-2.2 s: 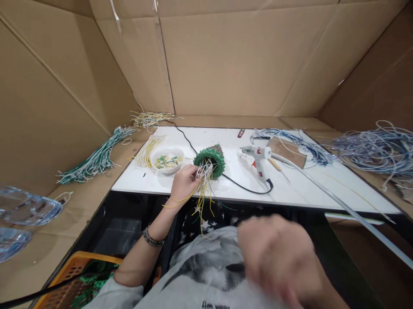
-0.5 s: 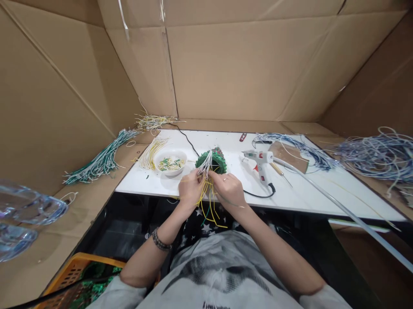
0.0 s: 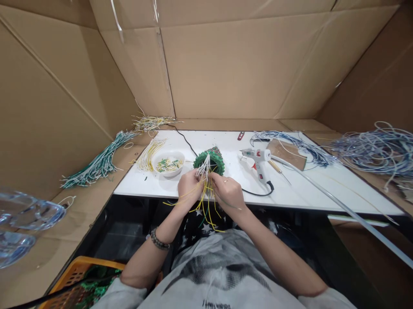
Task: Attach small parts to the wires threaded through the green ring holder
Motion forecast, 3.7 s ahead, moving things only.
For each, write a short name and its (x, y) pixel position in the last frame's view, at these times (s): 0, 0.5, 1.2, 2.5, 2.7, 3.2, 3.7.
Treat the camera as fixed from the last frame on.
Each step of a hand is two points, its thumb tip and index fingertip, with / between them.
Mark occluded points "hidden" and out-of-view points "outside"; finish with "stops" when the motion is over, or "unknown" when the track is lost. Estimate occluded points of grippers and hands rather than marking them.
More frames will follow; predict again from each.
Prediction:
right hand: (212, 180)/(203, 176) (214, 180)/(206, 174) (218, 180)/(210, 179) (216, 196)/(204, 189) (220, 191)/(210, 185) (216, 180)/(209, 175) (215, 178)/(211, 176)

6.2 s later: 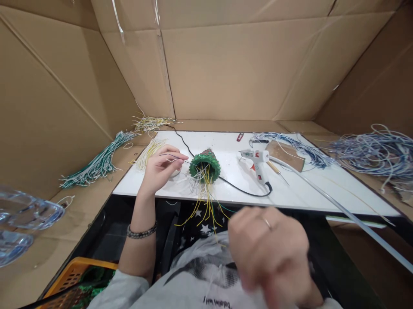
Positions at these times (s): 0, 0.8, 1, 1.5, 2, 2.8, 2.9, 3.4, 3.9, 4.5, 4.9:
left hand: (184, 159)/(187, 161) (189, 160)/(189, 163) (186, 159)/(186, 161) (182, 158)/(178, 164) (137, 155)/(135, 159) (202, 168)/(204, 170) (202, 167)/(203, 169) (201, 166)/(200, 171) (186, 163)/(183, 167) (192, 174)/(189, 178) (196, 173)/(189, 175)

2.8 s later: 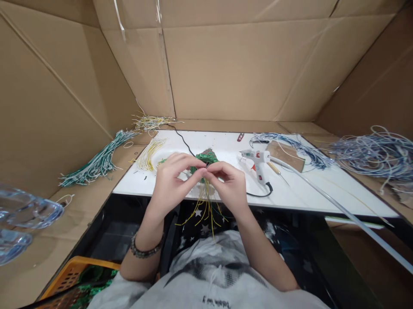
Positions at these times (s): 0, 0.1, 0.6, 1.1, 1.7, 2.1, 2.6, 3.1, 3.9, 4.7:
left hand: (204, 168)/(206, 170) (203, 167)/(205, 169) (202, 166)/(201, 170) (188, 163)/(184, 167) (193, 174)/(190, 177) (197, 173)/(190, 175) (199, 167)/(195, 172) (199, 168)/(196, 173) (200, 173)/(199, 176) (195, 185)/(188, 197)
right hand: (201, 169)/(206, 175) (200, 170)/(204, 176) (203, 170)/(207, 175) (228, 170)/(226, 177) (191, 181)/(189, 182) (190, 181)/(191, 182) (196, 176)/(197, 179) (197, 174)/(196, 177) (196, 176)/(196, 182) (194, 186)/(191, 194)

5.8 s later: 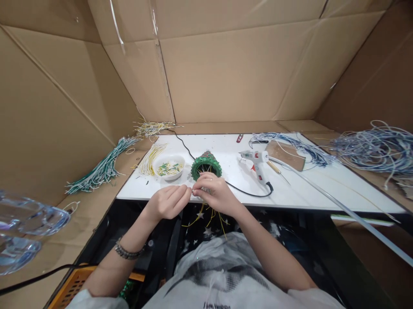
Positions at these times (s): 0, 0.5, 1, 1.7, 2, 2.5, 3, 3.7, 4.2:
left hand: (188, 194)/(191, 195) (194, 194)/(188, 202) (186, 196)/(195, 193) (187, 194)/(194, 196) (189, 189)/(192, 197) (190, 182)/(185, 188) (186, 178)/(181, 189) (184, 177)/(183, 195) (192, 186)/(189, 194)
right hand: (191, 190)/(192, 196) (194, 192)/(191, 197) (192, 192)/(190, 197) (192, 190)/(192, 196) (195, 187)/(190, 193) (191, 179)/(190, 186) (187, 179)/(186, 182) (192, 178)/(188, 182) (195, 182)/(191, 188)

